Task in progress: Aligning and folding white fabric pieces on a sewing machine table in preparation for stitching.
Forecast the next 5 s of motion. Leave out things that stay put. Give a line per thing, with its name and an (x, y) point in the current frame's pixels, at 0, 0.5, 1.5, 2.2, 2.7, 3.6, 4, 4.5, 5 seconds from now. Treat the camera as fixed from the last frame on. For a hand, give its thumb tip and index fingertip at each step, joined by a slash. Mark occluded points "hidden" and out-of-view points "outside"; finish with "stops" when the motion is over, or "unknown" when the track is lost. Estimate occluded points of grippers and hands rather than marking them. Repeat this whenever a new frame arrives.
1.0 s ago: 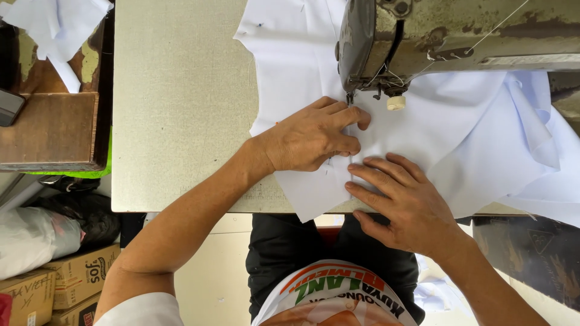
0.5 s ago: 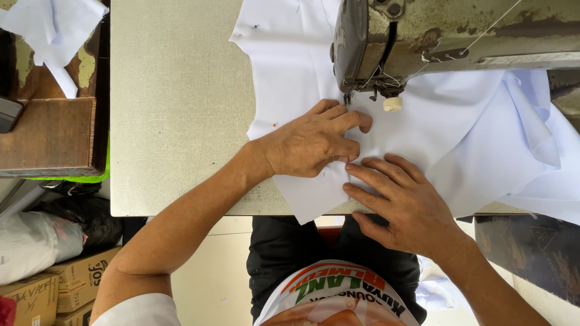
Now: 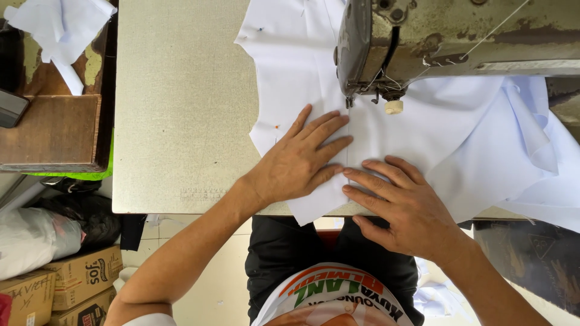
white pinned fabric garment: (408, 125) (406, 123) (407, 116) (411, 115) (412, 113) (387, 121) (395, 120) (404, 115) (401, 115)
left hand: (343, 167)/(349, 140) (344, 185)/(352, 144) (343, 159)/(351, 129) (350, 170)/(344, 171) (347, 160)/(345, 160) (305, 170)/(301, 145) (308, 180)/(301, 146) (331, 189)/(343, 165) (326, 179)/(343, 167)
right hand: (353, 213)/(345, 190) (361, 220)/(348, 192) (355, 202)/(346, 164) (368, 175)/(350, 161) (355, 163)/(353, 160) (358, 182)/(345, 167) (354, 180)/(348, 170) (357, 186)/(346, 169) (359, 182)/(347, 164)

